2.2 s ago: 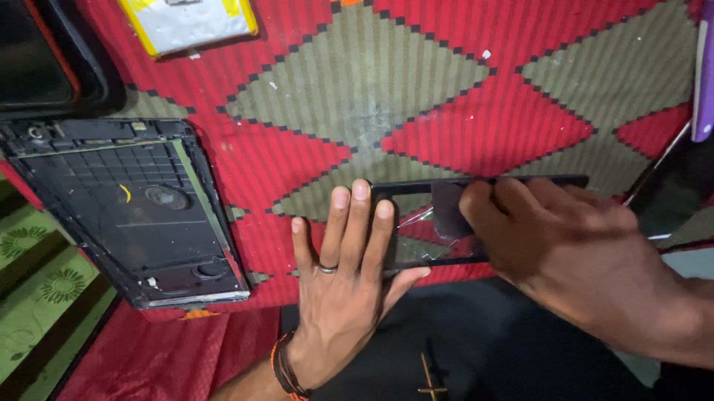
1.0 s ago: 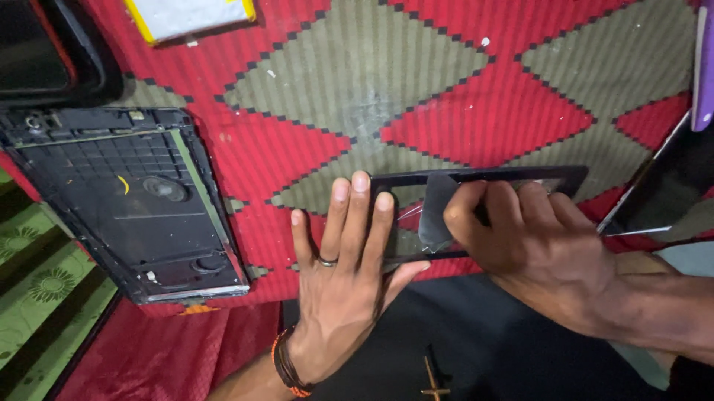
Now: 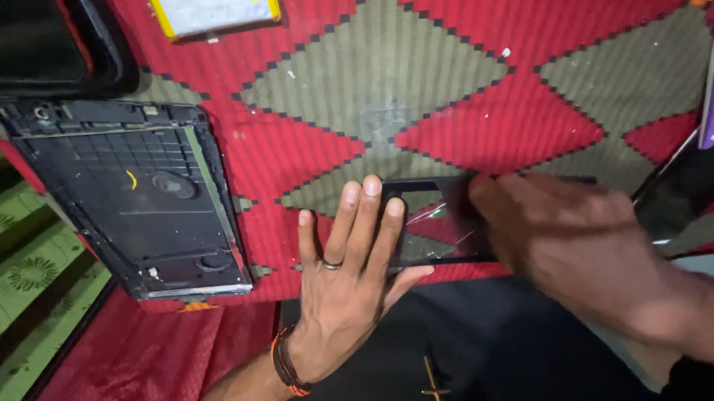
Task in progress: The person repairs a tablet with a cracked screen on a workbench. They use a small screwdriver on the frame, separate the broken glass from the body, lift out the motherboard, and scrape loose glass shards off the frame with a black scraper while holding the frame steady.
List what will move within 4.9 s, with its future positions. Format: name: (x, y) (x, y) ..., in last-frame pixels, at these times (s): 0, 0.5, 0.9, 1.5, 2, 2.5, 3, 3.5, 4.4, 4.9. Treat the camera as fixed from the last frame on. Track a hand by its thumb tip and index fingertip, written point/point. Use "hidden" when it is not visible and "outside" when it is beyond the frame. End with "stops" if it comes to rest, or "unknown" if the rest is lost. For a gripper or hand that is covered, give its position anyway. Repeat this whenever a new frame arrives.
black scraper: (463, 206) (466, 190) (457, 180) (451, 210) (472, 176) (455, 161) (443, 161) (467, 160) (423, 163) (505, 164)
right hand: (498, 228)/(489, 196) (510, 223)/(482, 169) (498, 217)/(468, 169) (494, 223)/(487, 196) (481, 193)/(486, 174) (472, 188)/(497, 183) (462, 186)/(489, 178) (479, 185)/(504, 191) (448, 196)/(469, 180) (521, 188)/(519, 157)

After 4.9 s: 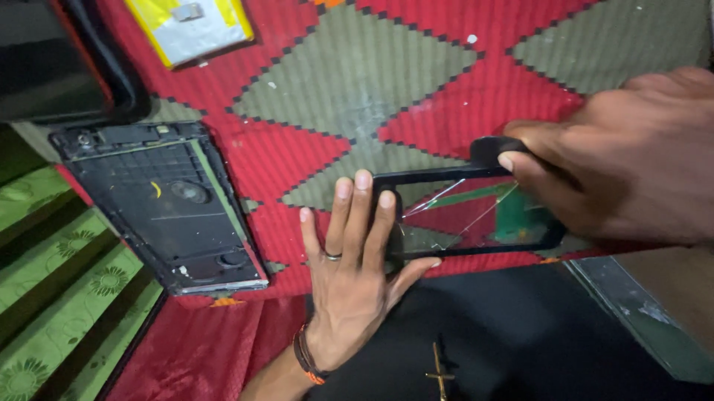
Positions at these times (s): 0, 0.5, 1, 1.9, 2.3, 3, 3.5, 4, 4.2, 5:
black tablet frame with cracked glass: (462, 212) (461, 211) (468, 210) (476, 208) (482, 215) (480, 223) stops
black scraper: (499, 150) (559, 185) (587, 157) (526, 210) (555, 204) (553, 219) (549, 218) (550, 218) (548, 220) (566, 240)
left hand: (434, 258)/(382, 193) (430, 260)/(381, 194) (439, 260)/(436, 180) (442, 263)/(465, 175) (449, 258)/(473, 166) (468, 211)/(474, 184) (468, 198)/(462, 185) (468, 194)/(463, 182) (467, 191)/(463, 180) (467, 194)/(458, 184)
right hand: (515, 172)/(513, 142) (565, 203)/(564, 178) (576, 186)/(588, 147) (553, 227)/(515, 198) (558, 213)/(539, 143) (562, 204)/(547, 186) (541, 197)/(542, 183) (524, 197)/(539, 179) (515, 191)/(539, 177) (537, 225)/(573, 200)

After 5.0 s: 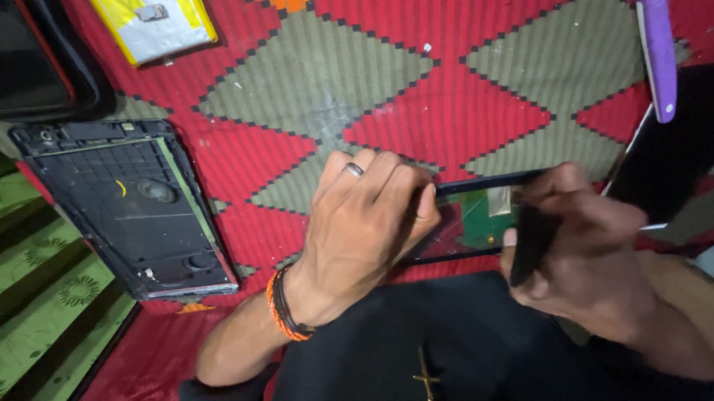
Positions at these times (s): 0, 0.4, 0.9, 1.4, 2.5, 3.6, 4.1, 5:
black tablet frame with cracked glass: (440, 221) (450, 217) (471, 227) (475, 241) (461, 266) (455, 213) (448, 198) (442, 178)
black scraper: (532, 239) (599, 227) (615, 239) (620, 226) (654, 220) (616, 170) (577, 208) (488, 144)
green motherboard: (486, 218) (486, 218) (486, 218) (515, 209) (496, 197) (438, 126) stops
left hand: (432, 192)/(422, 181) (439, 209)/(434, 164) (443, 257)/(450, 173) (436, 273)/(438, 254) (450, 228)/(511, 163) (393, 201)/(390, 143) (393, 204)/(385, 147) (455, 204)/(439, 122)
right hand: (506, 226)/(537, 200) (562, 200)/(602, 191) (587, 206)/(605, 187) (574, 203)/(577, 188) (588, 191)/(589, 175) (559, 128)/(559, 107) (536, 174)/(546, 144) (486, 174)/(506, 113)

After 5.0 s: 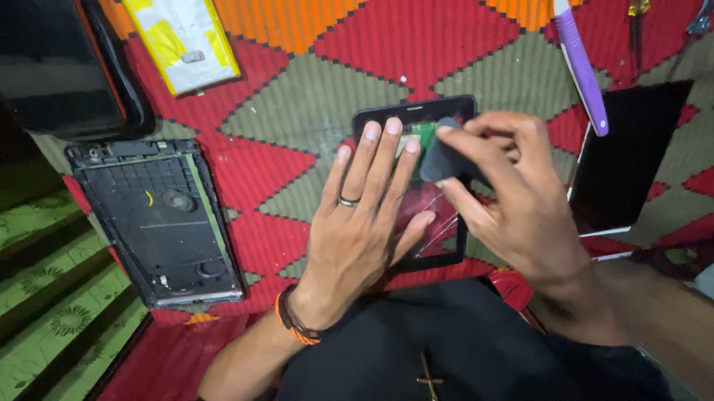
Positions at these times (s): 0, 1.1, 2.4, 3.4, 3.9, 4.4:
black tablet frame with cracked glass: (415, 187) (419, 177) (413, 166) (409, 163) (411, 171) (407, 171)
black scraper: (448, 158) (410, 132) (417, 119) (439, 97) (431, 77) (440, 115)
left hand: (428, 211)/(409, 142) (427, 199)/(397, 167) (425, 187)/(398, 150) (416, 182)/(396, 141) (419, 193)/(397, 147) (418, 188)/(395, 142)
right hand: (450, 184)/(457, 133) (423, 155)/(405, 117) (434, 160)/(408, 105) (456, 104)/(440, 78) (441, 81)/(473, 72) (446, 112)/(427, 94)

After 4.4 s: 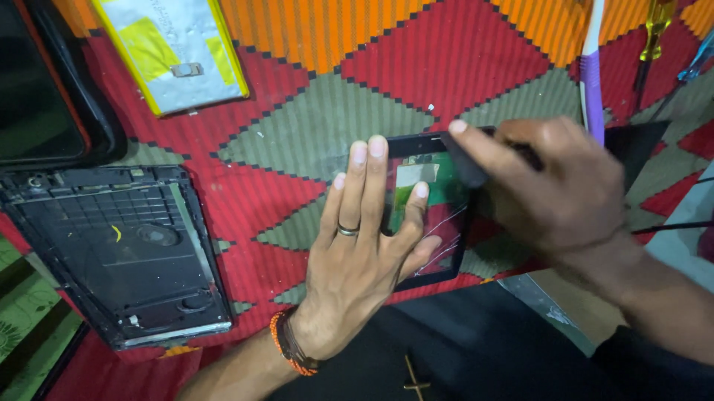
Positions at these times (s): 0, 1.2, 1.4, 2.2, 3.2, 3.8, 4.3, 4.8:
black tablet frame with cracked glass: (426, 214) (433, 206) (433, 204) (431, 205) (429, 203) (441, 228) (530, 283) (520, 215)
black scraper: (471, 162) (444, 169) (443, 168) (443, 168) (571, 133) (530, 242) (591, 287) (614, 246)
green motherboard: (426, 180) (426, 180) (426, 180) (426, 180) (426, 180) (426, 180) (426, 180) (443, 182)
left hand: (436, 231)/(416, 183) (435, 224)/(413, 187) (436, 225)/(413, 188) (429, 217)/(413, 192) (434, 225)/(418, 175) (431, 273)/(410, 227) (506, 360)/(555, 334) (421, 234)/(455, 198)
right hand: (477, 158)/(460, 137) (456, 196)/(456, 148) (459, 195)/(456, 146) (463, 198)/(453, 146) (542, 143)/(532, 122) (514, 235)/(508, 208) (544, 303)/(559, 245) (565, 239)/(580, 222)

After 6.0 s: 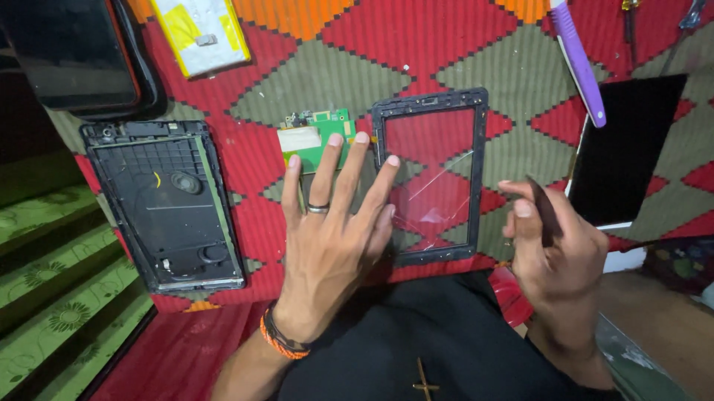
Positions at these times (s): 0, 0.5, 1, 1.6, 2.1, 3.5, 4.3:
black scraper: (544, 212) (541, 200) (508, 197) (444, 174) (427, 179) (423, 178) (420, 181)
left hand: (386, 206)/(389, 157) (398, 216)/(394, 163) (421, 269)/(422, 217) (409, 263)/(407, 215) (408, 265)/(399, 209) (402, 270)/(401, 209) (402, 270)/(399, 210)
right hand: (517, 198)/(508, 183) (493, 203)/(528, 170) (493, 197)/(514, 169) (442, 201)/(464, 148) (424, 205)/(443, 156) (421, 199)/(432, 143) (423, 199)/(429, 150)

